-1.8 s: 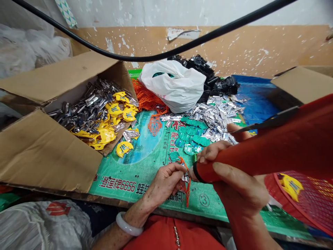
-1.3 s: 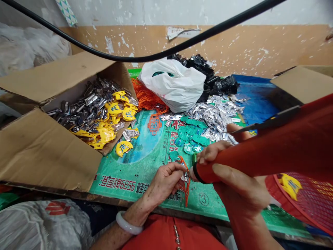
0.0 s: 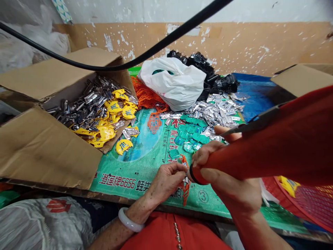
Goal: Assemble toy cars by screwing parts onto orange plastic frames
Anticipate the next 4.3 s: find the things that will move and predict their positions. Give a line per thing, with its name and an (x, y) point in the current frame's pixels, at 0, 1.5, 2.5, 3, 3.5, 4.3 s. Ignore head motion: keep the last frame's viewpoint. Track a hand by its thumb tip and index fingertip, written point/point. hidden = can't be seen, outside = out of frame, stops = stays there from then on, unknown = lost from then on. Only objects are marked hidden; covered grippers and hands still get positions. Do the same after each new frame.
red electric screwdriver: (271, 144) (276, 150) (277, 154) (290, 134) (278, 68) (278, 68)
orange toy car frame with green and chrome parts: (184, 181) (183, 183) (179, 176) (177, 174) (176, 178) (124, 180)
right hand: (200, 168)/(206, 166) (201, 172)/(207, 170) (191, 176)/(203, 175) (218, 146)/(232, 117) (201, 187)/(199, 171) (118, 149)/(124, 143)

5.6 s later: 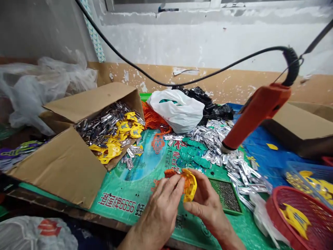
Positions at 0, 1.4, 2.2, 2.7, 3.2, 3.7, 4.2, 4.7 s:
red electric screwdriver: (255, 115) (255, 115) (255, 115) (255, 115) (244, 130) (246, 148) (243, 150) (240, 151)
orange toy car frame with green and chrome parts: (173, 181) (172, 183) (178, 217) (178, 221) stops
yellow toy car hood with blue stripes: (190, 185) (193, 189) (182, 185) (182, 188) (184, 193) (183, 191) (184, 193) (184, 194)
left hand: (171, 199)/(188, 177) (180, 201)/(190, 183) (178, 182)/(181, 199) (186, 193)/(190, 198) (188, 195)/(188, 202) stops
right hand: (188, 208)/(189, 172) (187, 211)/(193, 175) (185, 190)/(182, 175) (183, 196)/(180, 179) (225, 139)/(228, 122) (215, 156)/(220, 156) (213, 156)/(218, 158) (212, 156)/(217, 158)

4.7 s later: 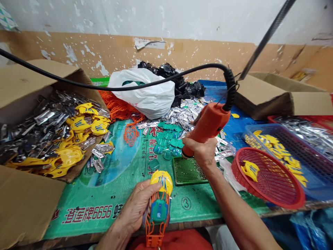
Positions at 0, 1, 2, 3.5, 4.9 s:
red electric screwdriver: (207, 127) (230, 125) (218, 140) (225, 144) (225, 137)
orange toy car frame with green and chrome parts: (158, 212) (161, 212) (162, 210) (160, 211) (151, 209)
yellow toy car hood with blue stripes: (162, 182) (165, 183) (165, 181) (164, 181) (149, 175)
left hand: (165, 184)/(166, 188) (169, 183)/(170, 187) (169, 182)/(171, 186) (167, 182)/(169, 186) (145, 179)/(159, 168)
right hand: (183, 138)/(188, 139) (190, 139)/(197, 135) (175, 158)/(182, 154) (176, 162)/(183, 148) (196, 154)/(204, 125)

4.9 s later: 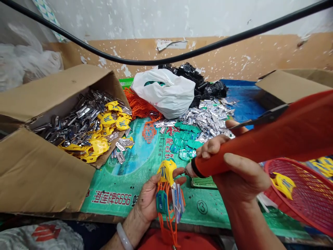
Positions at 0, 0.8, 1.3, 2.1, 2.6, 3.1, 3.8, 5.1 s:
red electric screwdriver: (271, 140) (264, 143) (265, 145) (282, 147) (264, 153) (253, 155) (244, 156) (247, 155)
orange toy car frame with green and chrome parts: (168, 204) (172, 205) (174, 206) (176, 203) (181, 206) stops
yellow toy car hood with blue stripes: (167, 172) (171, 174) (173, 175) (176, 175) (182, 177) stops
left hand: (164, 174)/(176, 166) (169, 175)/(178, 169) (172, 176)/(179, 169) (177, 177)/(179, 176) (186, 178)/(187, 182) (185, 177)/(186, 181) (185, 176)/(187, 182) (186, 180)/(186, 186)
right hand: (227, 156)/(237, 126) (228, 159)/(236, 127) (215, 162)/(226, 133) (232, 155)/(247, 126) (217, 163)/(230, 134) (216, 173)/(222, 142) (210, 172)/(220, 139) (205, 169)/(213, 144)

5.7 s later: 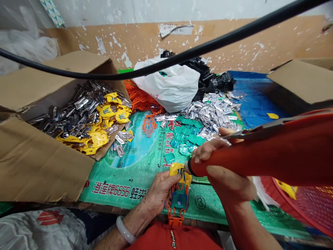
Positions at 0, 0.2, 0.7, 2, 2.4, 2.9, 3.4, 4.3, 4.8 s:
red electric screwdriver: (268, 151) (288, 143) (262, 128) (264, 126) (285, 154) (271, 152) (290, 132) (249, 129) (248, 129)
right hand: (207, 164)/(219, 139) (224, 151)/(242, 135) (213, 137)/(220, 139) (215, 135)/(223, 135) (230, 168)/(242, 135) (212, 166)/(226, 142) (229, 140)/(244, 128) (209, 136)/(216, 136) (207, 136)/(212, 137)

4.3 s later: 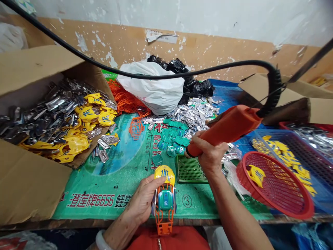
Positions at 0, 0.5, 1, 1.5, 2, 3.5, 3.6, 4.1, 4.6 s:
red electric screwdriver: (225, 130) (224, 130) (219, 131) (233, 129) (243, 142) (233, 149) (234, 150) (240, 154) (232, 128)
right hand: (193, 137)/(199, 137) (191, 137)/(196, 138) (188, 140)/(194, 139) (198, 138)/(203, 138) (194, 158)/(208, 133) (180, 165)/(186, 157) (178, 166)/(184, 156) (185, 170)/(194, 148) (195, 137)/(202, 138)

